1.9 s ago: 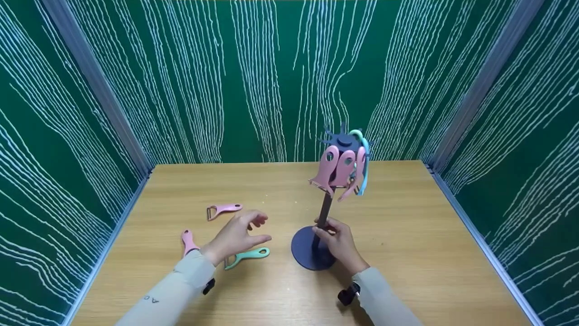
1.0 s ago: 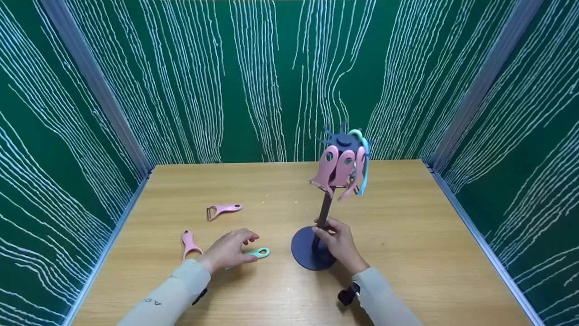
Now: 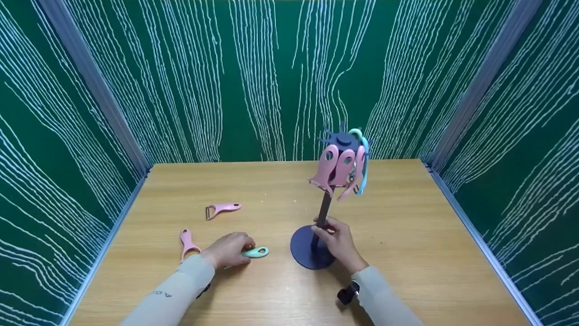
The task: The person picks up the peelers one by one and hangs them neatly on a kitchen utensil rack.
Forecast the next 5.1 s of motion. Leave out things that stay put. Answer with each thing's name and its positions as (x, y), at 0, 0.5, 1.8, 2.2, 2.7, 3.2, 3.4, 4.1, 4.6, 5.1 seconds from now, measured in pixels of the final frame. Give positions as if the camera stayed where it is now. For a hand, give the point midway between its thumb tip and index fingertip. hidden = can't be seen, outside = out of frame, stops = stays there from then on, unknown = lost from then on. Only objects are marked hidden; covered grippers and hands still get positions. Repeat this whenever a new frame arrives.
mint green peeler: (250, 254) (250, 254) (259, 219) (262, 208) (268, 199) (273, 188) (274, 184) (281, 170) (288, 160) (299, 153)
left hand: (263, 253) (262, 255) (276, 219) (279, 208) (284, 198) (288, 188) (290, 183) (296, 169) (303, 159) (315, 152)

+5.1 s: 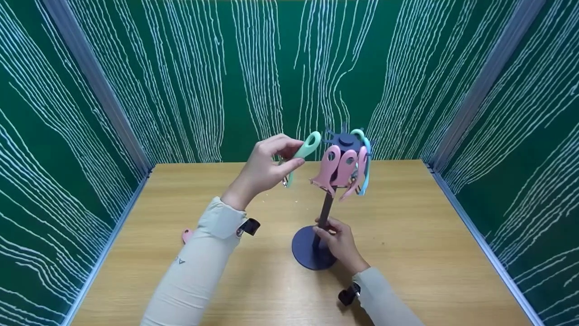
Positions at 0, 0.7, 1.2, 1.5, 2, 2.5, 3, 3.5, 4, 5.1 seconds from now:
mint green peeler: (301, 154) (313, 158) (319, 166) (325, 170) stops
left hand: (317, 153) (328, 157) (333, 165) (338, 169) (337, 170) (323, 169) (304, 171) (286, 175) (276, 183) (253, 202)

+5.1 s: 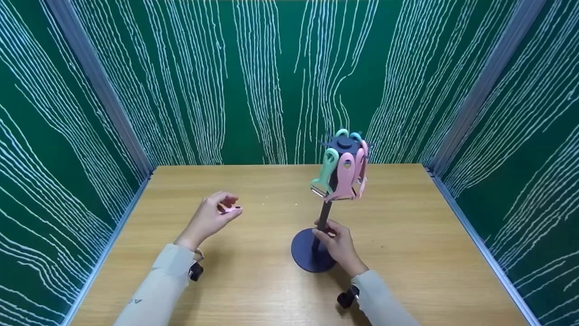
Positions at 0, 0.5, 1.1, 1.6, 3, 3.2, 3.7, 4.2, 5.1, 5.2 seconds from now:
pink peeler: (199, 254) (199, 254) (199, 254) (199, 254) (192, 243) (193, 243) (190, 237) (194, 221) (211, 201) (212, 200)
left hand: (253, 203) (240, 212) (225, 221) (213, 228) (204, 237) (205, 239) (208, 234) (213, 216) (235, 196) (236, 195)

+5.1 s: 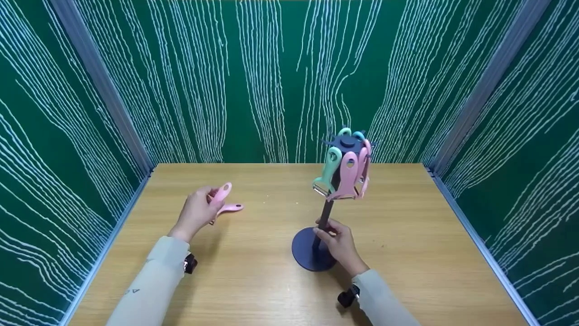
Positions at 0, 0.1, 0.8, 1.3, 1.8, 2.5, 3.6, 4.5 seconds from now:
pink peeler: (218, 198) (221, 197) (231, 190) (238, 185) (245, 180) (260, 172) (281, 160) (300, 152)
left hand: (235, 194) (237, 193) (247, 187) (256, 183) (262, 177) (276, 169) (297, 159) (314, 150)

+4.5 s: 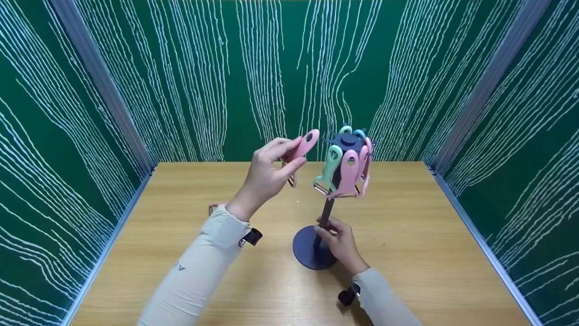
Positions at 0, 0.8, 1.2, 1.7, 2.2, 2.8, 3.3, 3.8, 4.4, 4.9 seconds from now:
pink peeler: (301, 150) (315, 157) (318, 163) (325, 166) stops
left hand: (316, 149) (329, 155) (333, 162) (338, 167) (331, 170) (311, 173) (290, 176) (276, 181) (264, 185) (259, 187)

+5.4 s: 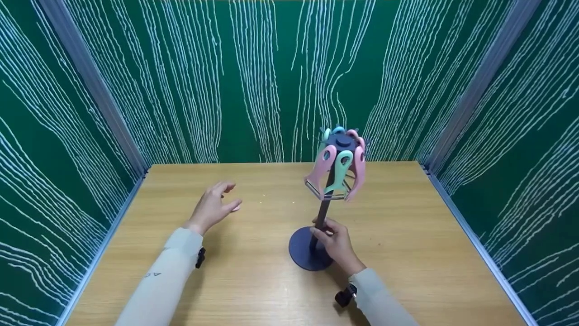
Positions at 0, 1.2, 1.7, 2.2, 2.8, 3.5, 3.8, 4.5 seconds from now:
pink peeler: (234, 209) (234, 209) (227, 205) (228, 209) (230, 214) (242, 201) (243, 196) (242, 190)
left hand: (251, 191) (239, 204) (234, 209) (235, 214) (240, 218) (252, 204) (253, 201) (258, 193)

